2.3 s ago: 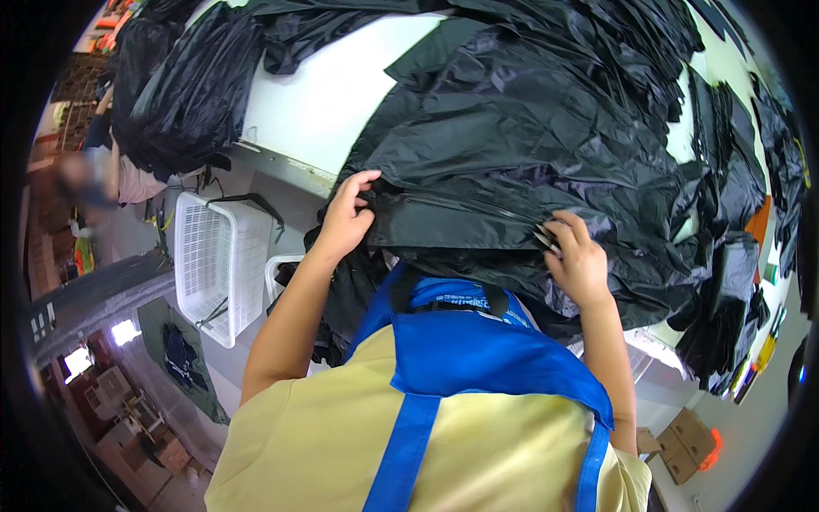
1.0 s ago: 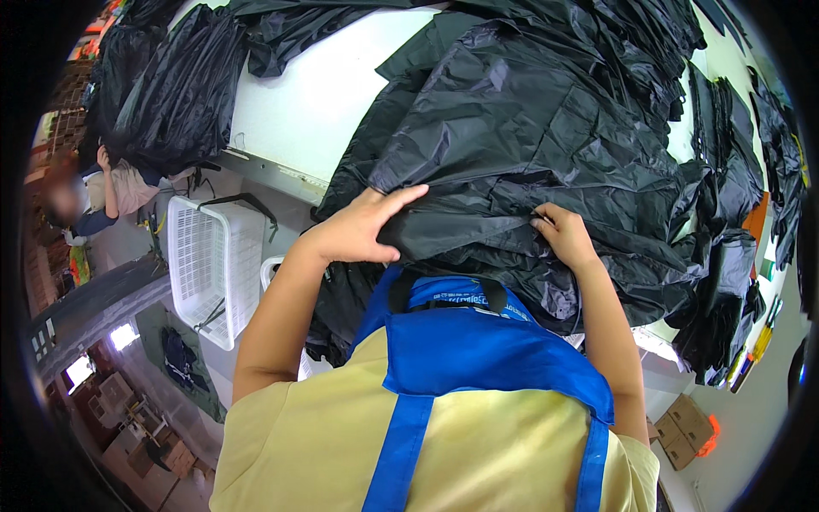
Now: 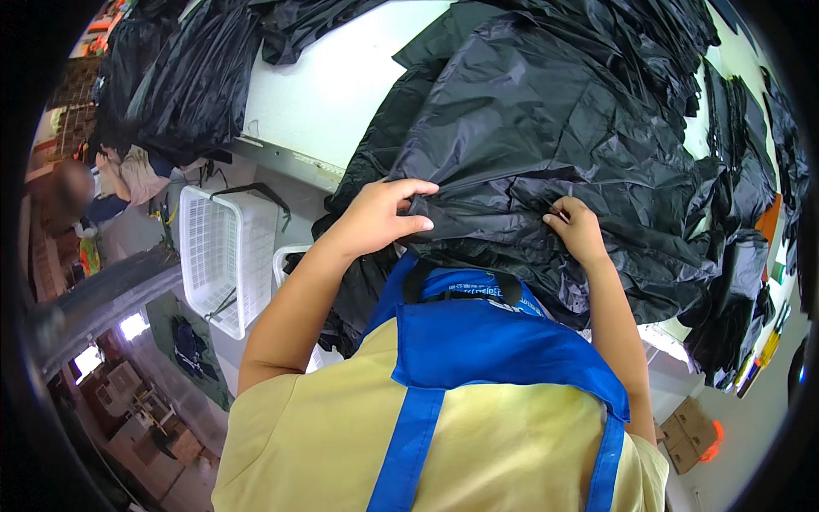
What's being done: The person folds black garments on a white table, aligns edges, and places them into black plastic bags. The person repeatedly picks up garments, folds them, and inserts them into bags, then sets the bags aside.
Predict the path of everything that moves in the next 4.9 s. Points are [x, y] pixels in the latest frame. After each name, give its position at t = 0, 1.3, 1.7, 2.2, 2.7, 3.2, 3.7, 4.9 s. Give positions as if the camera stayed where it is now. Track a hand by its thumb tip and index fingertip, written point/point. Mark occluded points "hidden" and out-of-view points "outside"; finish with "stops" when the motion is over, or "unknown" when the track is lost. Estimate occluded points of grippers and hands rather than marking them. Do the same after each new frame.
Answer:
black rain jacket: [537, 160] [543, 170] [555, 174] [549, 170] [596, 98] [681, 146] [745, 101] [538, 86]
left hand: [418, 224]/[428, 191] [408, 194]/[401, 187] [393, 184]/[385, 171] [470, 24]/[448, 15] unknown
right hand: [546, 219]/[554, 211] [672, 196]/[688, 184] [684, 195]/[697, 187] [708, 171]/[695, 166] [777, 287]/[775, 277] [716, 335]/[721, 319] [780, 289]/[784, 276] [662, 236]/[652, 234]

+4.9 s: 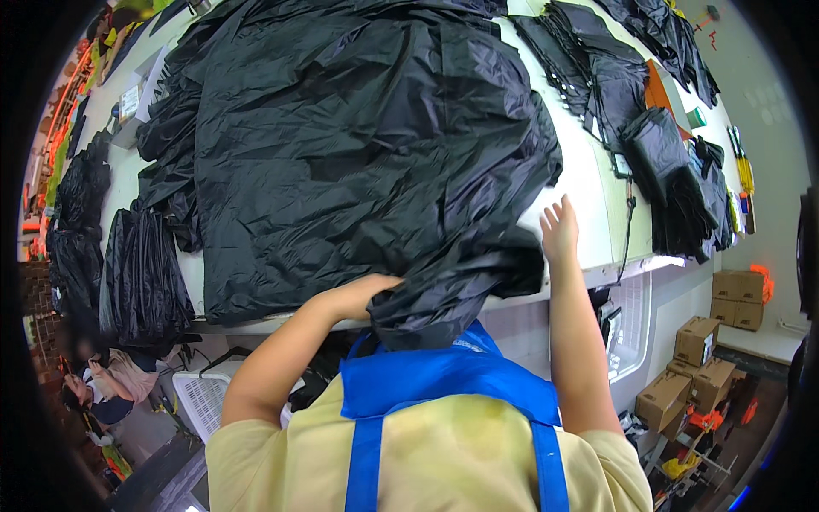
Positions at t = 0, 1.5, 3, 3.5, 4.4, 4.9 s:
black rain jacket: [371, 166] [377, 167] [414, 189] [403, 166] [374, 189] [367, 199]
left hand: [397, 315]/[420, 292] [353, 227]/[333, 196] [494, 300]/[514, 277] [440, 307]/[440, 285] [302, 262]/[282, 244] [266, 300]/[257, 295]
right hand: [564, 197]/[558, 199] [573, 158]/[597, 164] [607, 362]/[596, 353] [581, 211]/[575, 179] [447, 292]/[431, 254] [453, 297]/[433, 275]

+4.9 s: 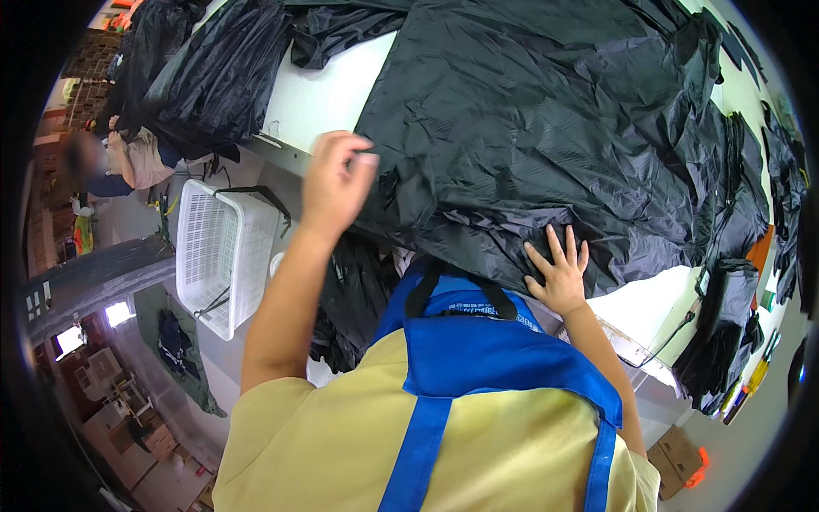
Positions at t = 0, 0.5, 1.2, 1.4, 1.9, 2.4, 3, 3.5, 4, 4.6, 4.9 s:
black rain jacket: [537, 141] [535, 148] [530, 153] [524, 152] [523, 155] [525, 159] [533, 155] [532, 164] [533, 158] [530, 158] [519, 141]
left hand: [372, 160]/[365, 149] [334, 139]/[347, 136] [398, 239]/[438, 224] [389, 247]/[407, 243] [315, 148]/[312, 144] [326, 159]/[325, 155] [333, 182]/[329, 179] [333, 163]/[335, 174] [356, 133]/[353, 110] [328, 222]/[334, 212] [330, 128]/[329, 112]
right hand: [530, 280]/[529, 248] [530, 284]/[523, 255] [530, 282]/[532, 258] [531, 283]/[533, 258] [532, 284]/[524, 254] [532, 284]/[526, 253] [532, 285]/[532, 253] [681, 244]/[681, 241] [548, 268]/[566, 229] [591, 308]/[586, 295] [654, 233]/[656, 224]

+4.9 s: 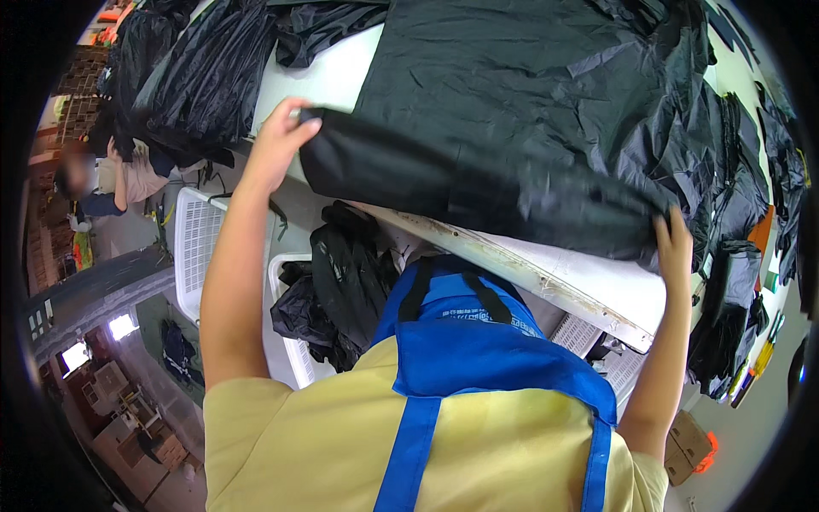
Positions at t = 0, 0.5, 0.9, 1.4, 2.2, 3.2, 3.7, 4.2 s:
black rain jacket: [512, 128] [544, 133] [541, 152] [547, 150] [565, 121] [574, 159] [546, 145] [516, 144]
left hand: [319, 126]/[317, 110] [339, 138]/[336, 138] [340, 154]/[331, 149] [434, 156]/[438, 119] [625, 143]/[638, 125] [632, 92]/[622, 82] [539, 62]/[532, 29] [474, 38]/[464, 34]
right hand: [655, 218]/[657, 209] [663, 240]/[665, 243] [645, 279]/[649, 286] [631, 238]/[635, 222] [684, 72]/[675, 58] [671, 257]/[672, 254] [614, 146]/[626, 122] [617, 146]/[628, 122]

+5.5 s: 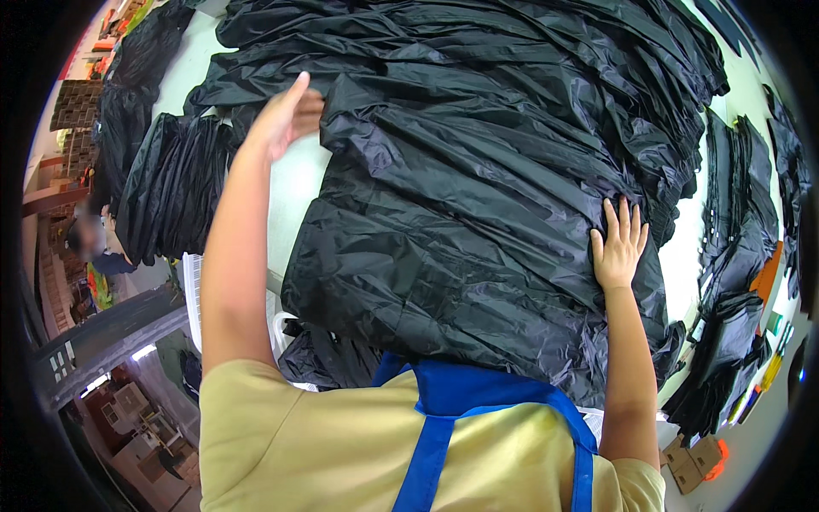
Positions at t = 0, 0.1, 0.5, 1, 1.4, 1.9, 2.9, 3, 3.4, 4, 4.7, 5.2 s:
black rain jacket: [473, 237] [476, 240] [476, 236] [484, 249] [440, 308] [475, 319] [479, 316] [477, 316] [465, 326] [558, 310] [607, 336] [620, 346]
left hand: [318, 82]/[327, 96] [341, 97]/[342, 88] [360, 96]/[353, 62] [353, 100]/[360, 81] [278, 276]/[278, 275] [360, 296]/[360, 257] [371, 283]/[373, 254] [345, 270]/[341, 243] [330, 265]/[325, 236] [546, 363]/[561, 316] [505, 349]/[525, 309] [485, 340]/[515, 308]

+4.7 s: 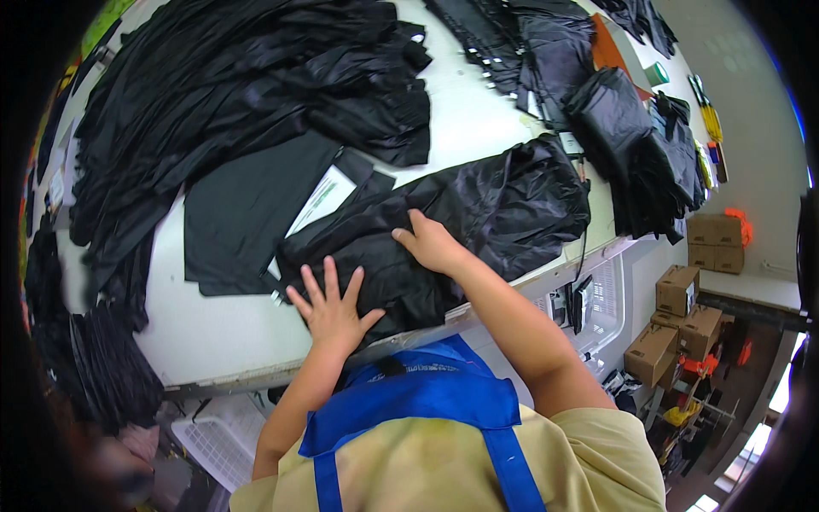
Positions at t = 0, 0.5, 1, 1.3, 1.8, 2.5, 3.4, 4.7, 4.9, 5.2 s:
black rain jacket: [448, 228] [459, 224] [456, 227] [398, 265] [520, 201] [511, 213] [443, 226] [441, 242] [443, 259] [446, 270]
folded black rain pants: [610, 115] [610, 116] [603, 110] [521, 150] [365, 267] [372, 274] hidden hidden hidden hidden
left hand: [378, 313]/[357, 270] [366, 320]/[351, 276] [366, 318]/[351, 274] [379, 308]/[361, 269] [308, 300]/[258, 259] [444, 316]/[456, 272] [332, 251]/[336, 226] [382, 210]/[366, 205] [396, 242]/[387, 235] [423, 272]/[422, 252]
right hand: [404, 220]/[413, 210] [621, 158]/[611, 162] [629, 148]/[625, 145] [634, 189]/[606, 162] [448, 207]/[430, 189] [567, 183]/[579, 172] [428, 316]/[404, 285] [486, 236]/[495, 233] [489, 245]/[485, 232] [487, 260]/[492, 217]

